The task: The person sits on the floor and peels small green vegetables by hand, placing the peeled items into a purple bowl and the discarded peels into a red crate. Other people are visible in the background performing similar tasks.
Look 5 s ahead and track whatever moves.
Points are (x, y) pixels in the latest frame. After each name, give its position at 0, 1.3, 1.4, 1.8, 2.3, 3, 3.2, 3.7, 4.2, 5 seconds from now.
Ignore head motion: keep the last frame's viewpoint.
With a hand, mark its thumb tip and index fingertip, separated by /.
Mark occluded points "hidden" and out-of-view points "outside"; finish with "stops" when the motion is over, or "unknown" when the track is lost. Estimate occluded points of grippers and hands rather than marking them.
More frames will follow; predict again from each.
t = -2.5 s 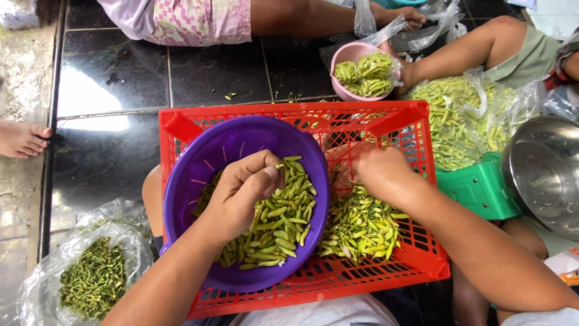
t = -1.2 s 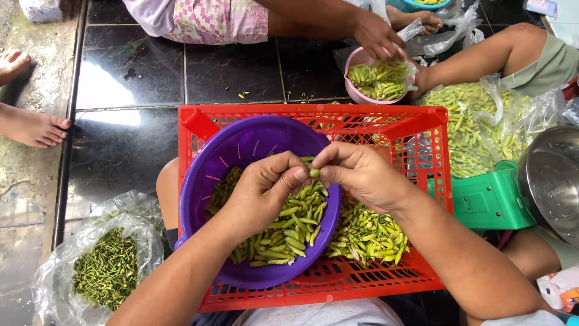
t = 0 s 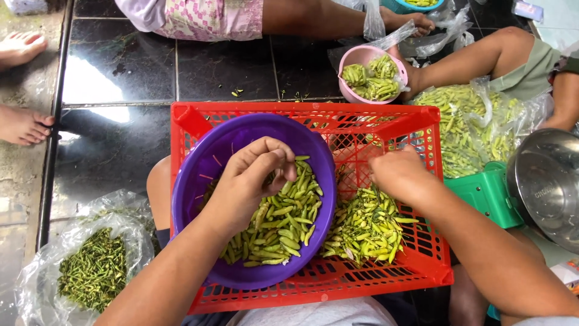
small green chili pepper: hidden hidden hidden hidden (342, 182) (315, 181) (315, 189) (315, 165) hidden hidden
left hand: (282, 152)/(294, 156) (278, 152)/(289, 169) (271, 148)/(280, 165) (281, 155)/(291, 167) (287, 168)/(303, 172) (310, 171)/(313, 191) (305, 179)/(308, 201) (271, 141)/(281, 149) (279, 159)/(296, 171) (268, 154)/(290, 156)
right hand: (372, 178)/(380, 177) (325, 165)/(318, 128) (334, 156)/(328, 140) (359, 191)/(364, 187) (351, 176)/(340, 176) (316, 178)/(311, 176) (317, 185)/(310, 183) (317, 171)/(309, 132) (300, 170)/(298, 167) (292, 193)/(302, 196)

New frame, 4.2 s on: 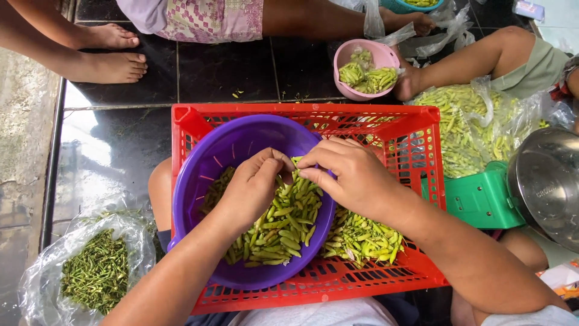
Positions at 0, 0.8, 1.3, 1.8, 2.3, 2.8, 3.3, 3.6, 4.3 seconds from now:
left hand: (279, 161)/(296, 172) (267, 156)/(289, 157) (290, 158)/(295, 184) (304, 165)/(303, 190) (324, 193)/(319, 209) (290, 159)/(302, 179) (290, 161)/(302, 176) (291, 174)/(307, 174) (315, 188)/(298, 202)
right hand: (299, 171)/(297, 168) (292, 194)/(302, 197) (311, 184)/(308, 183) (371, 210)/(371, 202) (328, 195)/(325, 194) (321, 180)/(310, 170) (397, 210)/(403, 215) (386, 211)/(391, 209) (322, 185)/(322, 178)

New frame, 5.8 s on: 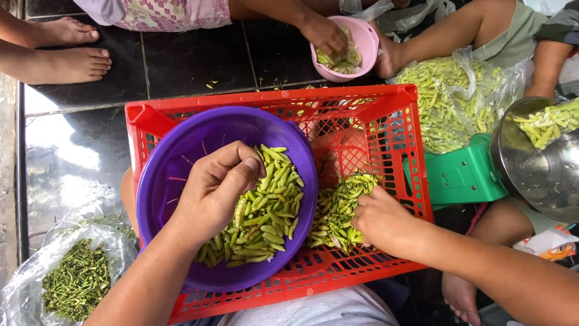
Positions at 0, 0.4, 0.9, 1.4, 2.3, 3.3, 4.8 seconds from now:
small green chili pepper: hidden (347, 197) (299, 172) (277, 163) hidden hidden hidden
left hand: (255, 162)/(265, 175) (257, 171)/(276, 175) (286, 178)/(292, 199) (270, 162)/(272, 174) (247, 147)/(260, 156) (294, 186)/(293, 186) (255, 166)/(272, 177)
right hand: (360, 248)/(365, 228) (351, 203)/(345, 201) (300, 176)/(292, 172) (280, 177)/(278, 177) (365, 215)/(367, 219) (301, 159)/(297, 149) (352, 208)/(347, 204)

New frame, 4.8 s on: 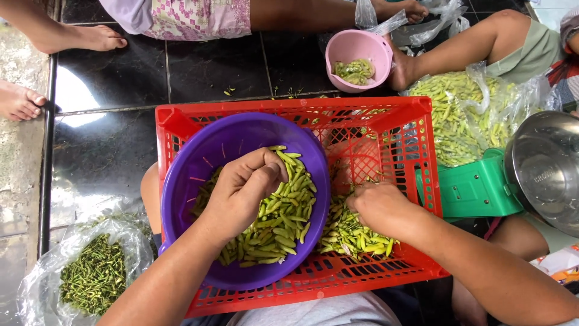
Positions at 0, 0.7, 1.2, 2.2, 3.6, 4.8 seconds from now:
small green chili pepper: hidden (320, 166) (303, 163) hidden hidden hidden
left hand: (274, 168)/(289, 180) (292, 179)/(307, 195) (293, 171)/(291, 192) (270, 169)/(286, 168) (298, 174)/(301, 194) (100, 260)/(101, 258)
right hand: (362, 215)/(358, 211) (318, 171)/(304, 170) (299, 167)/(292, 163) (369, 179)/(371, 184) (317, 180)/(311, 177) (382, 173)/(370, 163)

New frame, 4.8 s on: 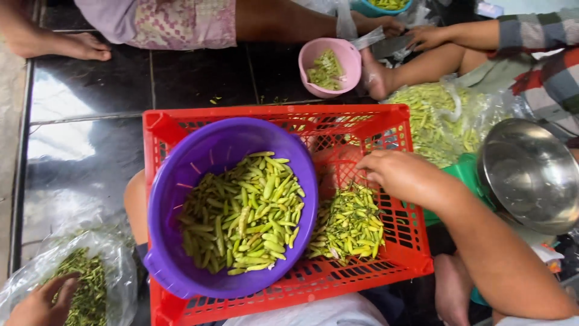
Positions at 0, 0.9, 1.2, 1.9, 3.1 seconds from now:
small green chili pepper: hidden hidden (330, 183) (301, 176) hidden
left hand: (79, 275)/(79, 274) (121, 212)/(130, 197) (299, 195)/(301, 189) (290, 173)/(291, 180) (269, 162)/(281, 155)
right hand: (369, 178)/(357, 169) (355, 189)/(352, 187) (330, 187)/(320, 186) (303, 176)/(300, 161) (349, 186)/(351, 190)

